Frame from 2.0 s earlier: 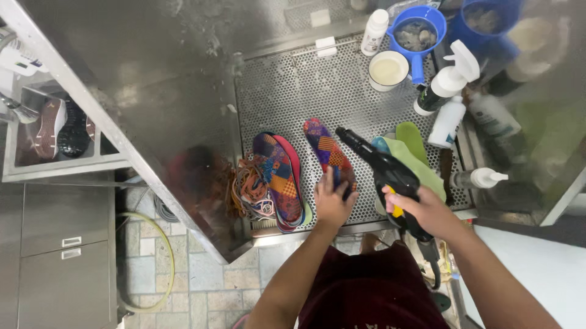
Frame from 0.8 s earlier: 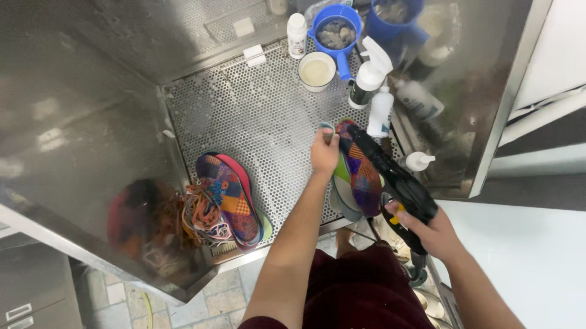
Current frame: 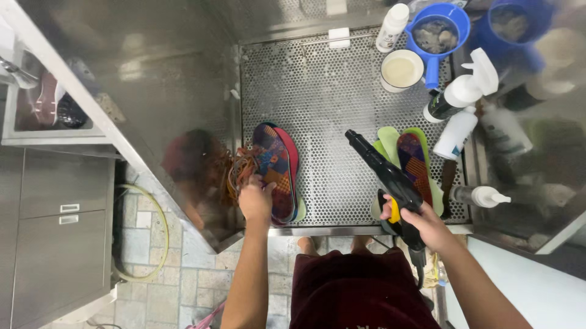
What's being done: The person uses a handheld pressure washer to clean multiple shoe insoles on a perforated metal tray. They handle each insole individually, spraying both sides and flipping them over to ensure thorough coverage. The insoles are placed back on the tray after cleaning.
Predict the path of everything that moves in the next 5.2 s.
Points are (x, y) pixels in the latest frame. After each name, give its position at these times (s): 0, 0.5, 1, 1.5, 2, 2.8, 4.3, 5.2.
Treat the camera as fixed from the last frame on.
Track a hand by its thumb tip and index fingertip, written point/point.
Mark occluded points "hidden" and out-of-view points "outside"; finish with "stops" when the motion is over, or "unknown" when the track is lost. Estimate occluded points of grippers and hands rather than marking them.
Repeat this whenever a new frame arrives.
black pressure washer gun: (394, 181) (399, 185) (392, 191) (385, 175) (377, 168) (401, 202) (372, 185) (446, 216)
multicolored patchwork insole: (274, 171) (297, 134) (336, 131) (337, 131) (336, 135) (336, 132) (330, 146) (340, 138)
left hand: (275, 186)/(261, 181) (295, 148)/(284, 145) (355, 201)/(346, 169) (354, 205)/(349, 172) (352, 209)/(350, 173) (345, 156)/(354, 150) (346, 201)/(346, 173) (340, 142)/(330, 127)
right hand: (401, 212)/(386, 199) (405, 218)/(393, 207) (392, 212)/(395, 222) (382, 190)/(387, 203) (377, 189)/(378, 196) (399, 229)/(396, 223) (366, 198)/(371, 209) (435, 244)/(430, 235)

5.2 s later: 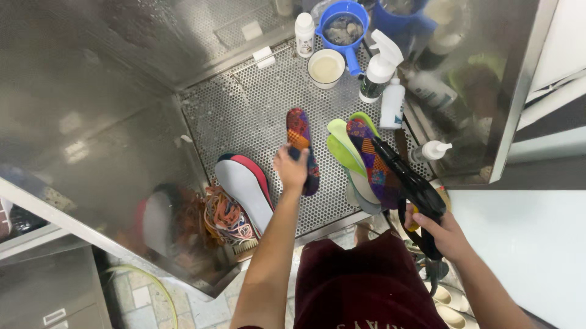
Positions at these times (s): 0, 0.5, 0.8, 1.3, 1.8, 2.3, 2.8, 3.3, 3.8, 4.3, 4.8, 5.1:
black pressure washer gun: (417, 187) (424, 195) (423, 184) (368, 192) (360, 193) (356, 193) (341, 177) (340, 178) (338, 180) (338, 178) (346, 172) (377, 193)
multicolored patchwork insole: (301, 151) (319, 150) (361, 161) (349, 163) stops
gray insole with green underside: (246, 193) (246, 193) (246, 193) (240, 208) (235, 201) (291, 165) (294, 168) (293, 168) (290, 167) (290, 168) (294, 167) (295, 168)
left hand: (304, 154)/(290, 144) (323, 162)/(315, 154) (358, 182)/(346, 162) (263, 215)/(244, 211) (240, 208)/(232, 205) (325, 201)/(310, 180) (320, 205)/(314, 182) (314, 211)/(319, 185) (316, 211)/(318, 184) (317, 209)/(318, 185) (316, 205)/(317, 184) (319, 174)/(326, 159)
right hand: (416, 216)/(410, 209) (422, 226)/(416, 221) (422, 220)/(416, 212) (378, 220)/(374, 214) (367, 218)/(364, 212) (360, 208)/(365, 214) (341, 195)/(348, 203) (340, 191)/(348, 200) (341, 198)/(349, 207) (340, 193)/(348, 202) (353, 185)/(349, 189) (387, 219)/(382, 213)

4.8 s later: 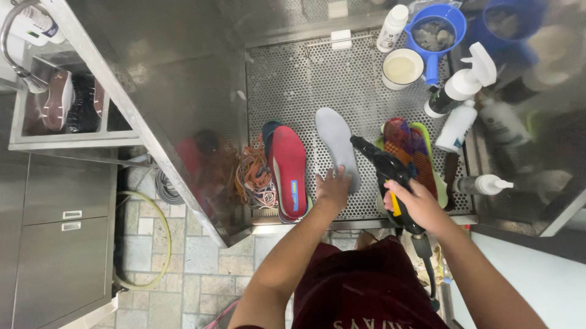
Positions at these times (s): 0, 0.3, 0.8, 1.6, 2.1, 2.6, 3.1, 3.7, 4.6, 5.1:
black pressure washer gun: (389, 170) (412, 200) (417, 197) (365, 177) (369, 178) (380, 185) (431, 211) (460, 214) (405, 217) (411, 225)
gray insole with green underside: (338, 149) (336, 151) (338, 123) (322, 143) (326, 145) (335, 146) (330, 151) (389, 121) (385, 144) (385, 144)
red insole with blue label: (290, 171) (290, 171) (290, 171) (290, 171) (290, 171) (290, 171) (290, 171) (290, 171) (291, 171) (319, 151)
left hand: (341, 195)/(348, 175) (354, 166)/(365, 154) (330, 119)/(318, 115) (360, 195)/(355, 177) (359, 197)/(355, 175) (359, 196)/(359, 176) (338, 151)/(343, 143) (374, 122)/(370, 114) (285, 181)/(282, 171) (307, 161)/(308, 148)
right hand: (392, 185)/(385, 188) (414, 228)/(410, 222) (418, 236)/(413, 226) (365, 199)/(370, 203) (369, 201)/(373, 205) (379, 205)/(389, 215) (426, 243)/(426, 236) (453, 245)/(452, 238) (399, 246)/(404, 238) (403, 253)/(408, 244)

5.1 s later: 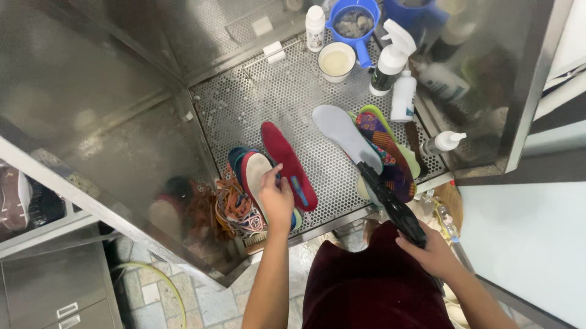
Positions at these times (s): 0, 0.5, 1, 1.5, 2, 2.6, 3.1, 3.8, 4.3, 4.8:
black pressure washer gun: (397, 210) (417, 210) (424, 202) (418, 194) (360, 192) (347, 177) (338, 175) (343, 189) (365, 180) (396, 211)
gray insole with green underside: (348, 138) (351, 135) (357, 129) (388, 131) (382, 146) stops
red insole with blue label: (290, 166) (308, 153) (308, 153) (308, 153) (305, 152) (305, 155) (305, 154) (304, 151) (306, 150) (301, 149)
left hand: (282, 179)/(279, 167) (354, 147)/(342, 141) (364, 142)/(343, 129) (386, 164)/(372, 150) (341, 202)/(320, 172) (338, 208)/(328, 177) (332, 206)/(332, 179) (332, 206)/(331, 179) (333, 206)/(330, 177) (320, 169)/(326, 161)
right hand: (398, 240)/(401, 230) (419, 242)/(420, 231) (423, 236)/(422, 226) (416, 228)/(413, 216) (362, 217)/(364, 212) (345, 194)/(357, 206) (334, 190)/(345, 200) (341, 204)/(356, 218) (362, 198)/(370, 211) (395, 238)/(396, 230)

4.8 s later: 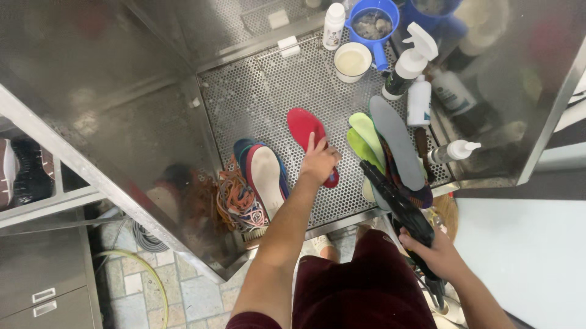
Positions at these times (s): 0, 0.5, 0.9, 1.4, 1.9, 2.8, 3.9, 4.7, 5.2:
black pressure washer gun: (407, 212) (395, 205) (386, 208) (370, 204) (357, 190) (376, 198) (407, 205) (385, 197) (404, 204)
red insole with blue label: (312, 145) (300, 132) (311, 159) (315, 166) (310, 164) (315, 162) (400, 159) stops
beige insole with green underside: (268, 181) (268, 181) (268, 181) (268, 181) (268, 181) (268, 181) (268, 181) (267, 186) (314, 173)
left hand: (330, 167)/(336, 159) (293, 124)/(286, 129) (292, 140)/(282, 139) (328, 206)/(326, 186) (324, 207)/(327, 185) (326, 195)/(322, 178) (360, 177)/(354, 164) (288, 203)/(254, 195) (301, 186)/(294, 182)
right hand: (404, 239)/(405, 232) (392, 234)/(392, 227) (383, 235)/(386, 233) (367, 221)/(384, 236) (354, 211)/(373, 228) (372, 227)/(379, 227) (402, 237)/(403, 229) (401, 225)/(393, 220) (418, 229)/(411, 222)

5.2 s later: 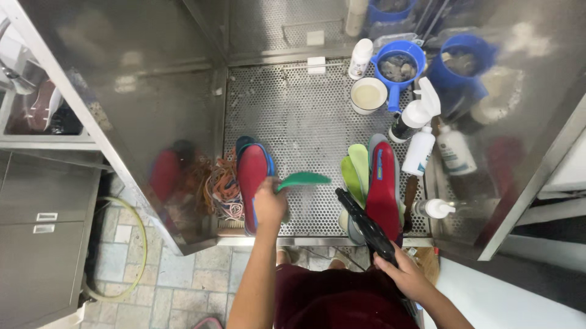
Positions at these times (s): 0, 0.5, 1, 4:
black pressure washer gun: (373, 233) (357, 227) (340, 219) hidden
beige insole with green underside: (300, 181) (296, 170) (291, 171) hidden
left hand: (284, 189)/(279, 184) (298, 176)/(300, 176) (308, 225)/(309, 199) (328, 187)/(327, 170)
right hand: (378, 261)/(375, 253) (358, 254)/(354, 242) (340, 236)/(341, 243) (300, 244)/(303, 239)

